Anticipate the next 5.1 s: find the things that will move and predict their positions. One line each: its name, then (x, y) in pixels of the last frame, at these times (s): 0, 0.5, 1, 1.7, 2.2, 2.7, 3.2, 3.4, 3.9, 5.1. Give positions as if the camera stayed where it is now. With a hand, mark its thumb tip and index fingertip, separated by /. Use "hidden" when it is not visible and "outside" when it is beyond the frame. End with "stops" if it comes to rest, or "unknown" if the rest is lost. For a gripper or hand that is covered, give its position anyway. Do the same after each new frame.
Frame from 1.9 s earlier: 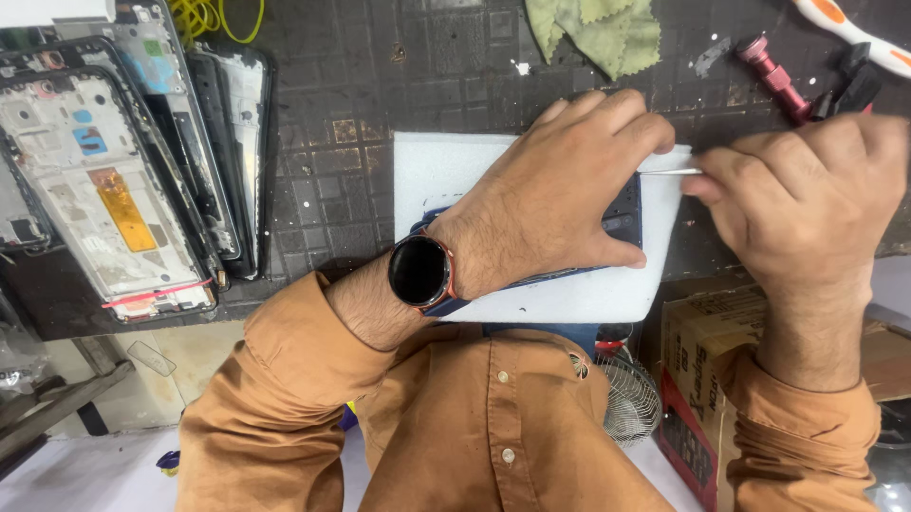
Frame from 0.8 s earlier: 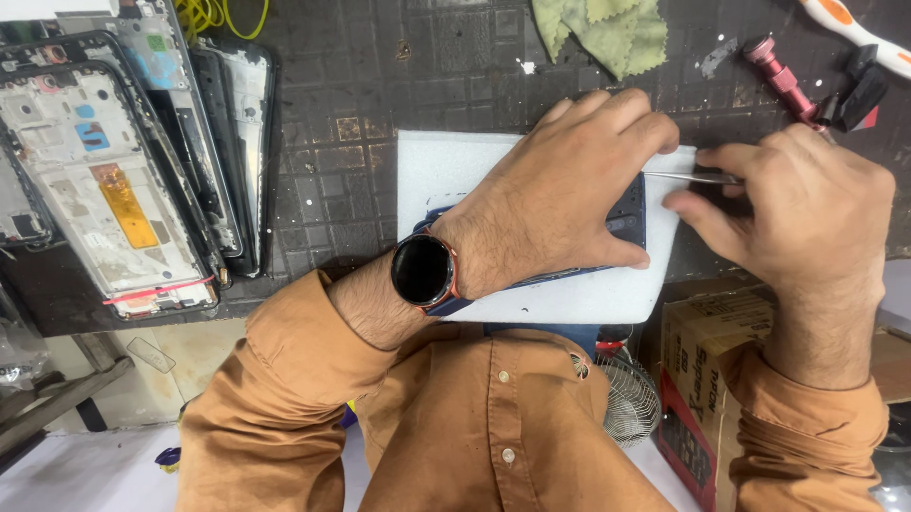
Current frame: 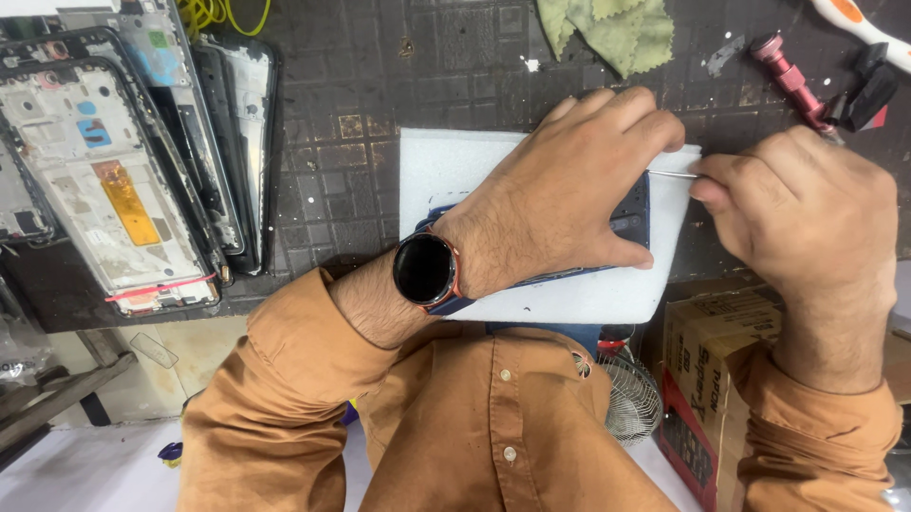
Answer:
blue smartphone with back cover removed: (539, 230) (539, 230) (538, 228) (538, 229) (538, 229) (539, 232) (529, 245) stops
metal tweezers: (735, 181) (721, 216) (709, 236) (728, 194) (725, 200) (723, 200) (719, 177) (715, 166) (713, 169) (717, 199)
left hand: (642, 255)/(672, 139) (642, 255)/(670, 140) (641, 254)/(667, 137) (638, 254)/(669, 139) (639, 253)/(669, 134) (648, 257)/(666, 132) (628, 246)/(609, 177) (631, 248)/(610, 183) stops
right hand: (688, 179)/(715, 170) (691, 211)/(712, 205) (673, 213)/(694, 213) (697, 187)/(721, 187) (690, 198)/(720, 198) (686, 183)/(707, 192) (686, 179)/(701, 179) (674, 193)/(716, 155) (687, 178)/(716, 163) (668, 201)/(705, 186)

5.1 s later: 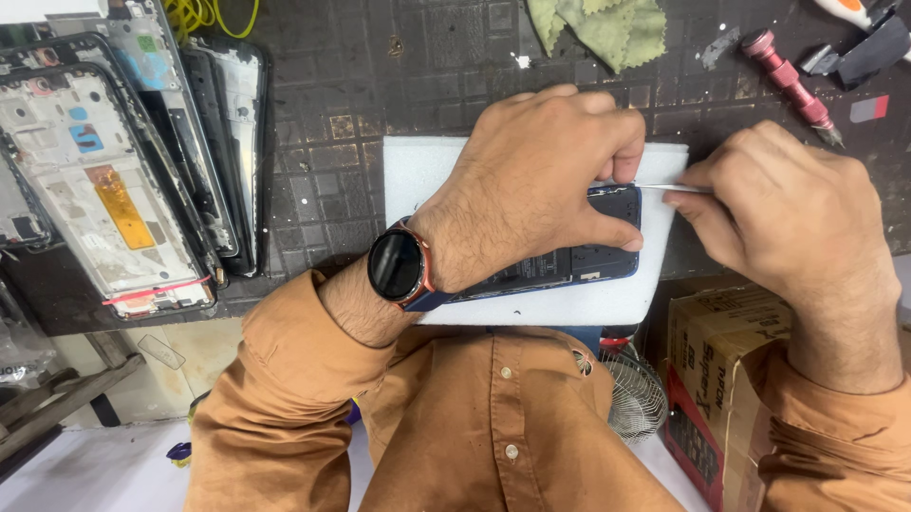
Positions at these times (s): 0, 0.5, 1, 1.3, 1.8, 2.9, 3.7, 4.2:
metal tweezers: (717, 191) (716, 198) (714, 203) (707, 214) (707, 210) (703, 219) (724, 229) (750, 224)
left hand: (634, 246)/(610, 177) (632, 244)/(609, 175) (633, 246)/(610, 173) (633, 243)/(610, 171) (632, 243)/(610, 172) (631, 243)/(608, 168) (631, 247)/(606, 172) (672, 203)/(658, 185)
right hand: (667, 194)/(704, 178) (664, 193)/(697, 188) (655, 193)/(695, 193) (655, 199)/(676, 196) (657, 194)/(693, 202) (650, 202)/(672, 195) (670, 213)/(695, 200) (690, 203)/(710, 191)

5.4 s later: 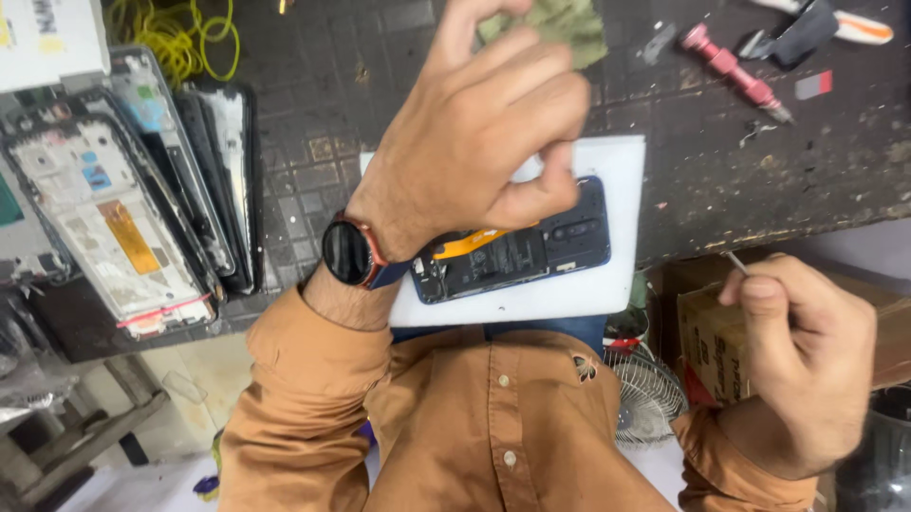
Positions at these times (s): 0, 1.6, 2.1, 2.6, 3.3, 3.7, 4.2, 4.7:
blue smartphone with back cover removed: (511, 242) (511, 242) (511, 242) (511, 242) (511, 242) (511, 242) (533, 227) (536, 227)
metal tweezers: (766, 294) (701, 286) (522, 318) (543, 325) (873, 324) (885, 288) (860, 274) (761, 247)
right hand: (747, 274)/(733, 288) (623, 268)/(654, 247) (481, 316)/(478, 292) (508, 319)/(518, 314) (883, 330)/(846, 324) (904, 291)/(853, 280) (856, 266)/(835, 269) (717, 234)/(737, 208)

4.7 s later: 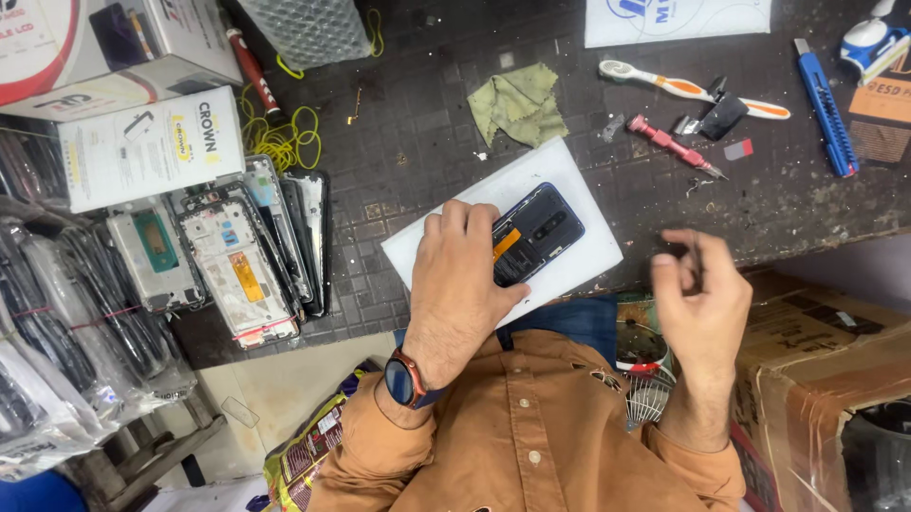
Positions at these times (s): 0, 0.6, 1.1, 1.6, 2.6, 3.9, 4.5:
blue smartphone with back cover removed: (510, 246) (517, 248) (532, 265) (473, 243) (513, 243) (500, 227) (491, 217)
metal tweezers: (697, 266) (642, 277) (632, 289) (633, 289) (631, 283) (619, 293) (621, 296)
left hand: (523, 291)/(493, 216) (517, 254)/(497, 215) (521, 262)/(509, 238) (461, 226)/(495, 201) (492, 211)/(533, 185) (516, 261)/(489, 213) (399, 318)/(436, 281)
right hand: (664, 258)/(676, 238) (593, 286)/(615, 236) (591, 283)/(608, 256) (594, 285)/(608, 257) (607, 282)/(617, 253) (585, 286)/(603, 257) (594, 284)/(608, 276)

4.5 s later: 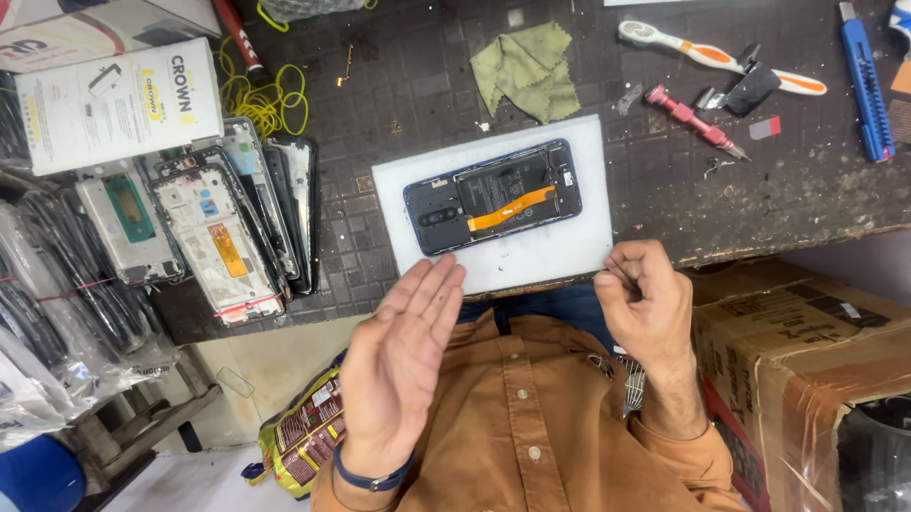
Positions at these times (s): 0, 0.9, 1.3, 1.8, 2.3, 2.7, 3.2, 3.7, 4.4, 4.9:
metal tweezers: (629, 282) (682, 287) (661, 235) (694, 261) (668, 238) (618, 253) (621, 255) (607, 264) (606, 264) (615, 261)
left hand: (390, 309)/(431, 265) (560, 231)/(564, 139) (560, 230)/(567, 147) (561, 230)/(565, 147) (559, 230)/(560, 147) (558, 228)/(560, 145) (558, 228)/(559, 127) (554, 230)/(559, 119) (554, 235)/(558, 125) (553, 234)/(556, 128)
right hand: (601, 269)/(616, 259) (696, 279)/(695, 284) (676, 249)/(690, 256) (693, 242)/(685, 232) (628, 213)/(650, 214) (597, 224)/(615, 220) (596, 220)/(609, 227) (586, 217)/(598, 226) (584, 210)/(592, 215) (583, 207)/(595, 208)

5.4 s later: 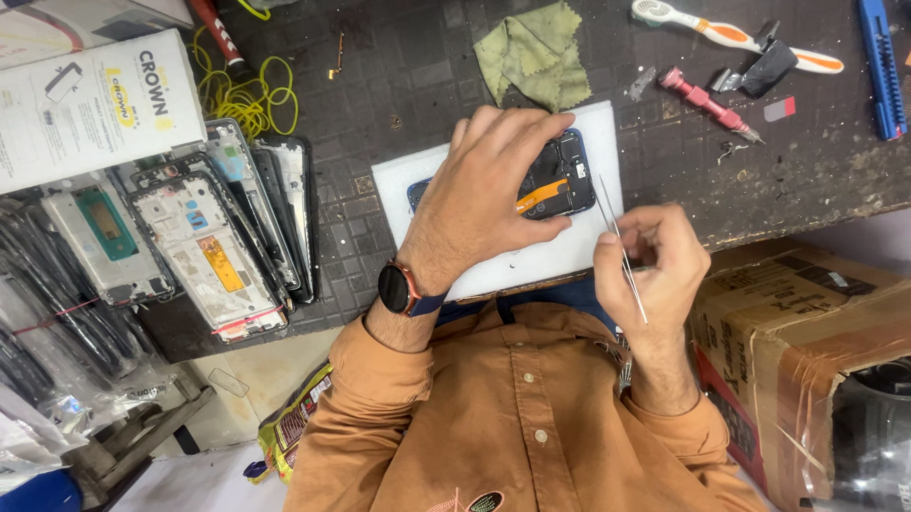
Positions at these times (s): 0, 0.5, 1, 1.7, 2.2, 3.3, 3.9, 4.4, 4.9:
metal tweezers: (622, 250) (615, 251) (602, 247) (620, 244) (635, 243) (668, 188) (668, 165) stops
left hand: (565, 230)/(565, 118) (562, 228)/(564, 117) (563, 224)/(577, 144) (576, 209)/(595, 166) (577, 214)/(592, 159) (574, 217)/(584, 148) stops
right hand: (609, 230)/(626, 223) (604, 234)/(619, 239) (588, 228)/(608, 242) (605, 240)/(639, 221) (642, 257)/(643, 235) (671, 180)/(692, 207) (667, 156)/(673, 159) (656, 168)/(673, 156) (644, 172)/(670, 159)

